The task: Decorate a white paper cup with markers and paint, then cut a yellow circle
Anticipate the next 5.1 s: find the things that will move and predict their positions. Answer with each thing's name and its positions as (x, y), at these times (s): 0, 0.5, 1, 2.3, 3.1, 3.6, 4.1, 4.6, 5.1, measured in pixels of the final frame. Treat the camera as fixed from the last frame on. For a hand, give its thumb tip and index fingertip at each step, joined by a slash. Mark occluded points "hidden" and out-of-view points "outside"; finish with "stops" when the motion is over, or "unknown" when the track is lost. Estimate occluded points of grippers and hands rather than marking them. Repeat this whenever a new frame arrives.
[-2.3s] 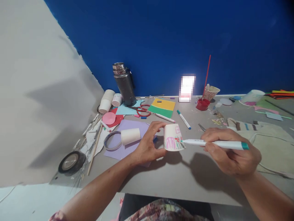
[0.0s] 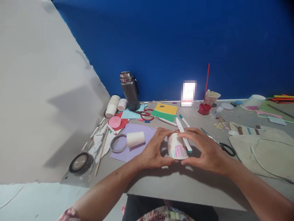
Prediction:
white paper cup with drawings: (177, 147) (177, 141) (175, 139) (177, 140) (173, 136) (173, 135) (173, 138) (174, 139) (177, 135)
white marker with teal end: (184, 135) (192, 127) (210, 124) (190, 129) (202, 122) (189, 128) (186, 130) (185, 132) (189, 125)
left hand: (179, 164)/(176, 132) (174, 156)/(174, 131) (174, 154)/(173, 129) (177, 155)/(175, 129) (170, 148)/(170, 125) (172, 147)/(171, 125) (172, 148)/(171, 125) (171, 150)/(171, 125) (170, 146)/(167, 123)
right hand: (182, 157)/(177, 134) (185, 156)/(185, 125) (206, 125)/(201, 122) (183, 161)/(181, 125) (193, 129)/(193, 120) (177, 151)/(181, 125) (179, 149)/(176, 127) (179, 148)/(176, 128) (180, 141)/(181, 125)

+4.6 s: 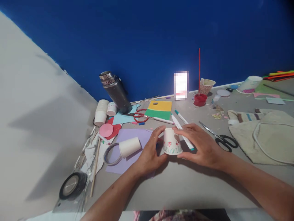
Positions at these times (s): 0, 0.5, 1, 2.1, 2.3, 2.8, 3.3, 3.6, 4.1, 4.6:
white paper cup with drawings: (172, 142) (175, 137) (184, 141) (170, 137) (174, 135) (170, 132) (167, 133) stops
white marker with teal end: (183, 133) (186, 125) (205, 112) (199, 117) (198, 118) (194, 118) (213, 79) (194, 116) (191, 127) (218, 181)
blue marker cap: hidden hidden hidden hidden hidden hidden hidden (158, 150) (161, 155) (165, 161)
left hand: (170, 155)/(167, 127) (169, 149)/(162, 125) (181, 149)/(179, 127) (168, 146)/(170, 128) (166, 143)/(180, 128) (173, 132)/(172, 122) (164, 136)/(167, 121) (160, 154)/(164, 145) (155, 149)/(157, 148) (165, 157)/(164, 154)
right hand: (178, 150)/(172, 131) (178, 144)/(177, 126) (198, 119)/(196, 109) (195, 121)/(191, 116) (195, 121)/(191, 116) (192, 120)/(185, 116) (201, 79)/(198, 87) (190, 117)/(185, 115) (191, 128)/(185, 125) (205, 179)/(194, 182)

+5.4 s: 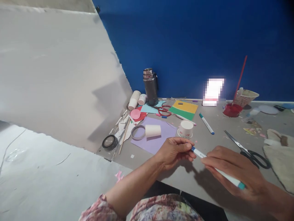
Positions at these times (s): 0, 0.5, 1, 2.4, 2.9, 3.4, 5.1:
white marker with teal end: (218, 169) (222, 158) (205, 143) (207, 138) stops
blue marker cap: (193, 149) (194, 136) (200, 131) (201, 128) stops
left hand: (195, 146)/(193, 147) (204, 145)/(197, 132) (182, 152)/(186, 156) unknown
right hand: (215, 166)/(205, 167) (217, 157)/(204, 153) (216, 149)/(199, 143) (209, 140)/(202, 140) (210, 140)/(203, 141) (211, 141)/(203, 141) (195, 138)/(198, 116)

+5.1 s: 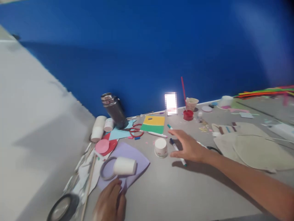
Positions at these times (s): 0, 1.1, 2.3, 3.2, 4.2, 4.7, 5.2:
lavender paper sheet: hidden (124, 175) (127, 182) stops
pack of yellow and green craft paper: (153, 125) (153, 125) (153, 125) (153, 125) (140, 120) (140, 124) (143, 125)
right hand: (170, 155)/(166, 132) (173, 152)/(170, 135) (180, 144)/(179, 144) (181, 141)/(181, 140) (181, 139)/(181, 139) (151, 136)/(154, 130) (152, 123)/(153, 126)

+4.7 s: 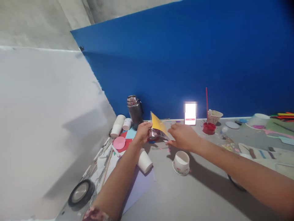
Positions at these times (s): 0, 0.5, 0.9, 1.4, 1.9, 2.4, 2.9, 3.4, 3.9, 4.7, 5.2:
left hand: (156, 122)/(153, 125) (152, 115)/(154, 123) (158, 123)/(159, 124) (156, 133)/(158, 133) (156, 132)/(157, 132) (156, 132)/(156, 132) (156, 132)/(157, 135) (155, 133)/(157, 136) (156, 134)/(156, 134) (157, 134)/(160, 136) (159, 136)/(160, 136)
right hand: (168, 141)/(172, 136) (170, 128)/(170, 132) (166, 123)/(166, 125) (163, 121)/(162, 123) (160, 122)/(160, 123) (166, 129)/(166, 126) (169, 126)/(170, 131) (170, 128)/(169, 132) (170, 128)/(169, 132) (168, 130)/(169, 135) (168, 131)/(168, 136)

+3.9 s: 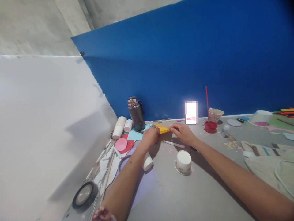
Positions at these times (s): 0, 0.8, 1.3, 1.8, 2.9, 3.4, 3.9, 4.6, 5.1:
white paper cup with drawings: (183, 163) (183, 163) (183, 163) (183, 163) (183, 163) (183, 163) (183, 163) (183, 163) (183, 156)
pack of yellow and green craft paper: (162, 129) (164, 130) (163, 129) (162, 129) (166, 128) (170, 124) (175, 130) (168, 131) (168, 131)
single yellow paper sheet: hidden hidden hidden hidden (161, 128) (157, 120) (151, 130) (144, 143) (150, 159)
left hand: (158, 134)/(158, 134) (159, 134)/(161, 136) (160, 136)/(162, 136) (159, 133)/(159, 131) (154, 130)/(157, 130) (144, 119)/(145, 118) unknown
right hand: (171, 128)/(170, 132) (170, 130)/(170, 135) (170, 131)/(170, 136) (167, 130)/(169, 130) (168, 128)/(169, 125) (169, 127)/(169, 124) (176, 121)/(176, 122) (188, 162)/(183, 148) (185, 155)/(181, 144)

